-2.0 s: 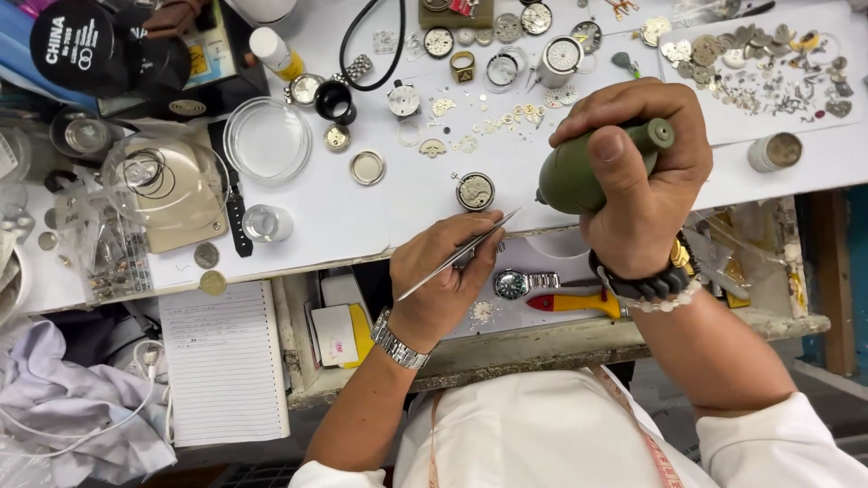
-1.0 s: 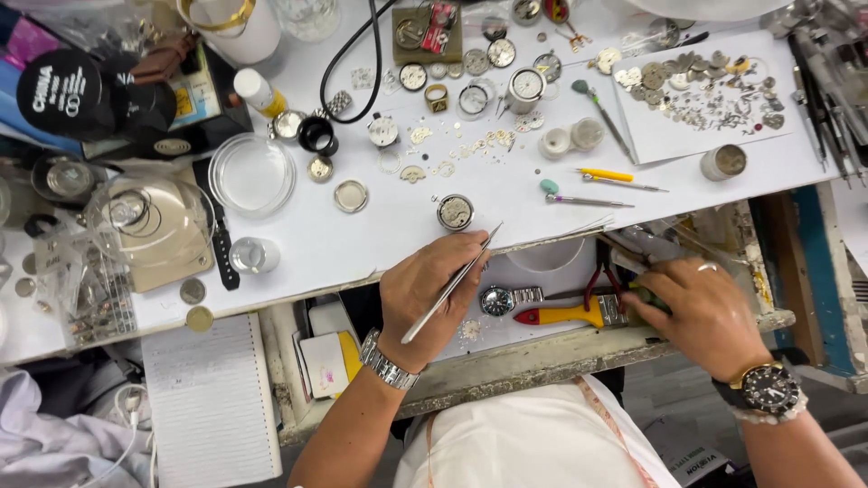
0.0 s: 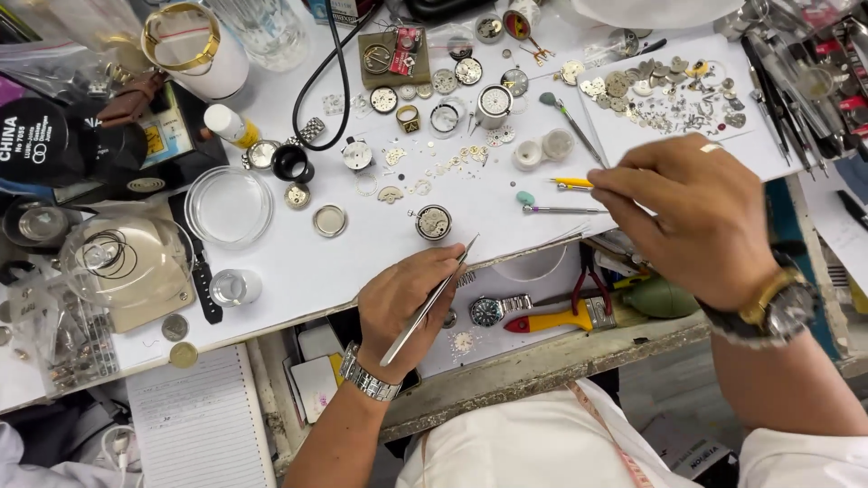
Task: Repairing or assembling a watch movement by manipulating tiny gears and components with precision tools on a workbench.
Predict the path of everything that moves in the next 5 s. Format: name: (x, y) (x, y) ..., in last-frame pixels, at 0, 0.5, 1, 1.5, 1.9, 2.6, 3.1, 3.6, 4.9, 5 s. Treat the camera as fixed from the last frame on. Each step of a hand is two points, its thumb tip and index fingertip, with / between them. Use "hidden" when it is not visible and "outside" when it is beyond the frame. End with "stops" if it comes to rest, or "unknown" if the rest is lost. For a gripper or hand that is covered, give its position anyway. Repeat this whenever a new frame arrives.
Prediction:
yellow-handled oiler pen: (576, 182) (590, 170) (560, 162) (554, 160) (555, 159) (570, 207) (511, 242) (509, 242) stops
right hand: (596, 197)/(600, 188) (581, 173)/(593, 164) (561, 161)/(561, 153) (554, 158)/(552, 154) (554, 157)/(551, 153) (573, 207)/(576, 201) (509, 243)/(517, 238) (504, 243)/(511, 239) (495, 240)/(504, 238) (495, 240)/(504, 238)

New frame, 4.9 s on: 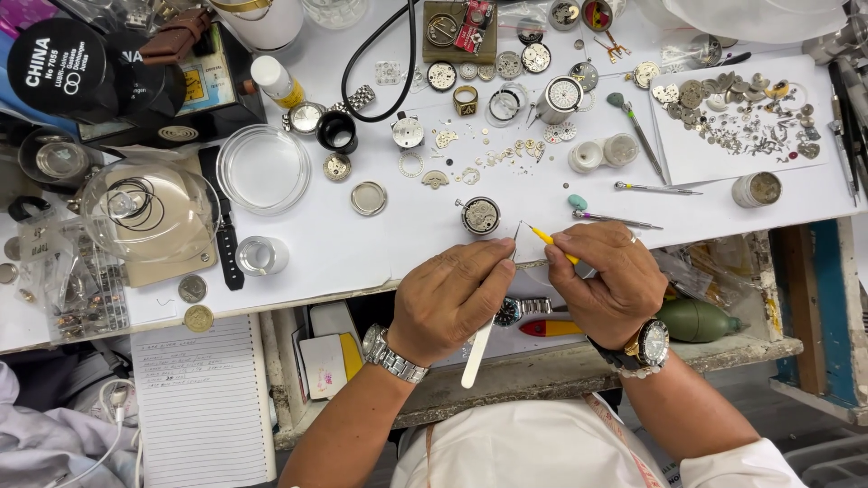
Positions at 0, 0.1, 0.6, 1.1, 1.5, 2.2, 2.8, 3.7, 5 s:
steel tweezers: (491, 306) (491, 306) (492, 306) (492, 306) (492, 306) (492, 307) (493, 306) (492, 302) (697, 315)
yellow-handled oiler pen: (555, 245) (555, 245) (555, 245) (555, 246) (555, 244) (555, 245) (555, 244) (630, 223) (655, 201)
left hand: (508, 275)/(517, 267) (508, 275)/(518, 267) (509, 275)/(519, 267) (509, 273)/(518, 266) (508, 275)/(519, 267) (508, 276)/(519, 266) (509, 275)/(520, 266) (504, 263)/(509, 260) (585, 230)/(615, 239)
right hand: (546, 242)/(557, 241) (546, 242)/(557, 241) (545, 242)/(557, 241) (546, 242)/(557, 241) (545, 241)/(556, 240) (546, 241)/(557, 240) (546, 241)/(556, 240) (635, 227)/(641, 227) (676, 298)/(680, 290)

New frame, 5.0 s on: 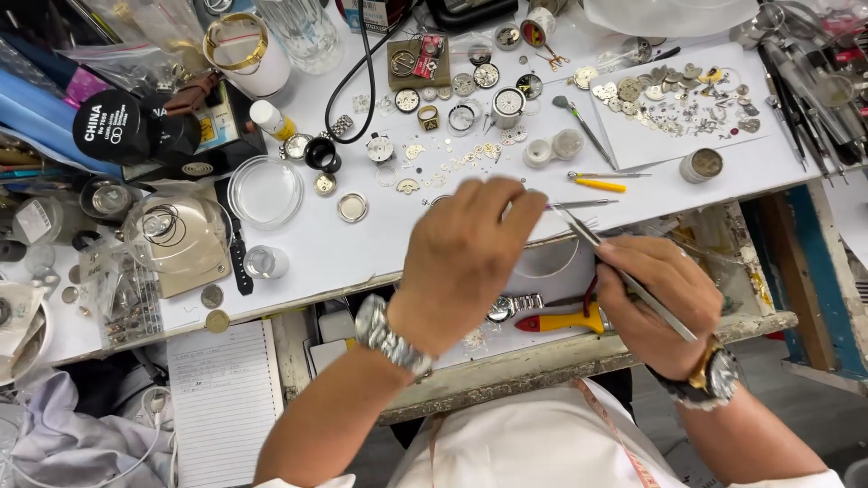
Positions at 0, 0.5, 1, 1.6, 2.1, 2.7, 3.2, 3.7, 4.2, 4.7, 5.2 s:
steel tweezers: (624, 274) (611, 260) (607, 253) (701, 266) (718, 267) (581, 210) (560, 241) (542, 242) (593, 241) (565, 252) (560, 247)
left hand: (510, 207)/(530, 210) (519, 189)/(530, 197) (526, 193)/(533, 198) (539, 198)/(543, 222) (522, 185)/(528, 202) (624, 340)/(589, 306) (629, 346)/(598, 305) (617, 364)/(573, 293) (496, 271)/(445, 214) (455, 225)/(416, 176) (454, 226)/(420, 176)
right hand: (607, 262)/(604, 253) (587, 242)/(579, 239) (580, 232)/(566, 231) (677, 255)/(685, 237) (703, 262)/(714, 245) (597, 273)/(571, 238) (573, 282)/(539, 263) (554, 281)/(523, 267) (556, 228)/(564, 208) (537, 242)/(534, 235) (532, 236)/(530, 231)

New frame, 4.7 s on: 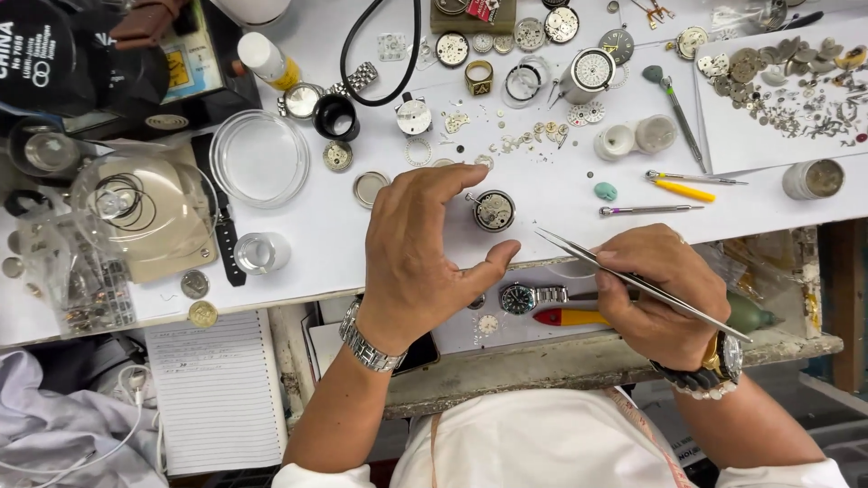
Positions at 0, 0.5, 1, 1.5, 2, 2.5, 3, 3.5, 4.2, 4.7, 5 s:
steel tweezers: (643, 285) (639, 278) (645, 277) (635, 286) (615, 277) stops
left hand: (511, 237)/(477, 179) (510, 237)/(479, 177) (514, 238)/(469, 165) (502, 234)/(456, 162) stops
right hand: (606, 264)/(606, 258) (601, 258)/(601, 252) (608, 253)/(606, 249) (601, 264)/(602, 259) (577, 258)/(580, 251) stops

